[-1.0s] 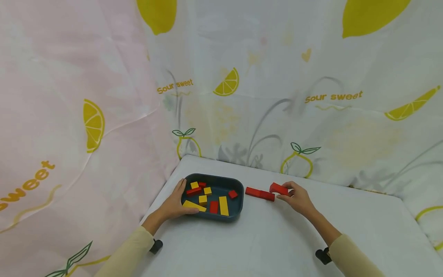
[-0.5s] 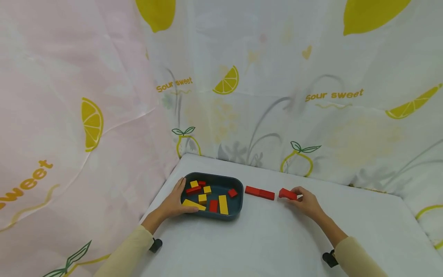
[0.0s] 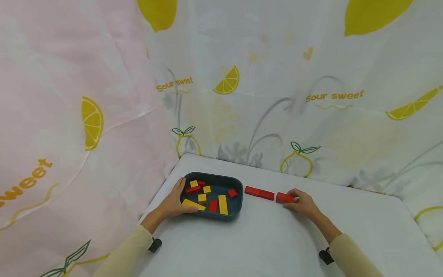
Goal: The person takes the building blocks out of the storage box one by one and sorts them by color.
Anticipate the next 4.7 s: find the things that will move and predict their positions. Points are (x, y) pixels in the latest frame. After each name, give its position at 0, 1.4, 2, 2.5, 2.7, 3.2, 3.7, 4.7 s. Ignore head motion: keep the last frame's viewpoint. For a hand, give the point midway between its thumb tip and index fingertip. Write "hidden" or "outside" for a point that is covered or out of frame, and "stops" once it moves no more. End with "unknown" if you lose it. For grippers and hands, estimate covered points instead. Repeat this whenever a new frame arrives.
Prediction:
right hand: (282, 202) (280, 201) (282, 194) (277, 192) (270, 193) (254, 194) (229, 197) (195, 187)

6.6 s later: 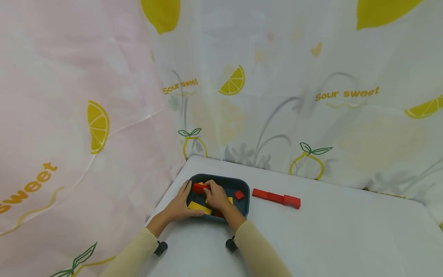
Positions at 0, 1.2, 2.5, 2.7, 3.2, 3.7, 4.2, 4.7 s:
red rectangular block: (201, 188) (203, 188) (241, 189) (257, 190) (286, 195) (308, 201) (313, 206) (310, 207)
right hand: (200, 188) (200, 190) (239, 191) (254, 192) (285, 197) (307, 204) (313, 210) (310, 211)

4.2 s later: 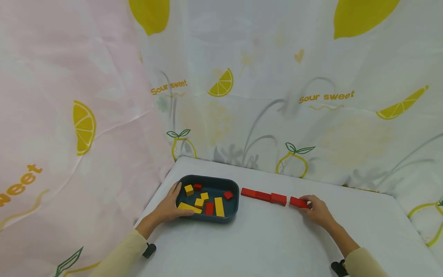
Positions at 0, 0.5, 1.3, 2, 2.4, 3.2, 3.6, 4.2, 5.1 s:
right hand: (298, 207) (295, 207) (292, 206) (290, 206) (289, 205) (290, 205) (290, 201) (292, 194) (260, 196)

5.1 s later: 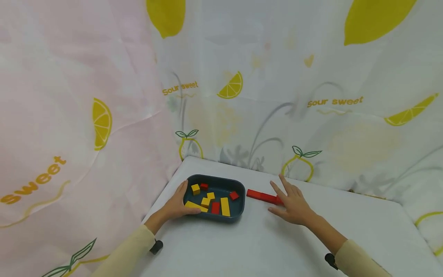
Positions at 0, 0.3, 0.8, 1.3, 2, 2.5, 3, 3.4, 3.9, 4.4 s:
red rectangular block: (215, 208) (215, 208) (215, 208) (215, 208) (215, 208) (215, 208) (214, 207) (211, 204) (212, 198) (212, 196)
right hand: (266, 197) (257, 196) (242, 194) (224, 196) (215, 201) (214, 205) (208, 206) (203, 203) (202, 197) (202, 196)

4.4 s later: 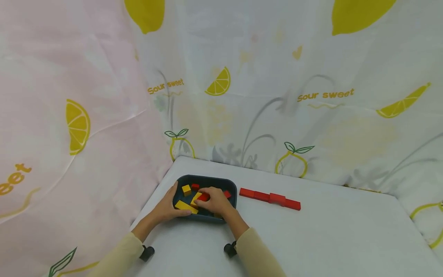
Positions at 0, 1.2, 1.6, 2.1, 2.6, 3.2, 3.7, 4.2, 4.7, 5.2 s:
red rectangular block: (204, 197) (205, 194) (204, 196) (209, 195) (223, 199) (253, 207) (279, 209) (297, 212) (311, 214) (312, 210)
right hand: (192, 197) (195, 196) (193, 198) (199, 196) (214, 201) (243, 209) (269, 211) (289, 215) (302, 217) (305, 212)

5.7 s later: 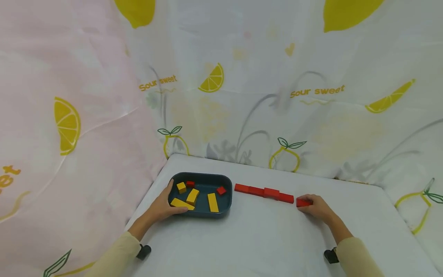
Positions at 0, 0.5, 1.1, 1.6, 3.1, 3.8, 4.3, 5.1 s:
right hand: (295, 205) (293, 202) (292, 200) (292, 201) (264, 182) (248, 187) (228, 188) (197, 192)

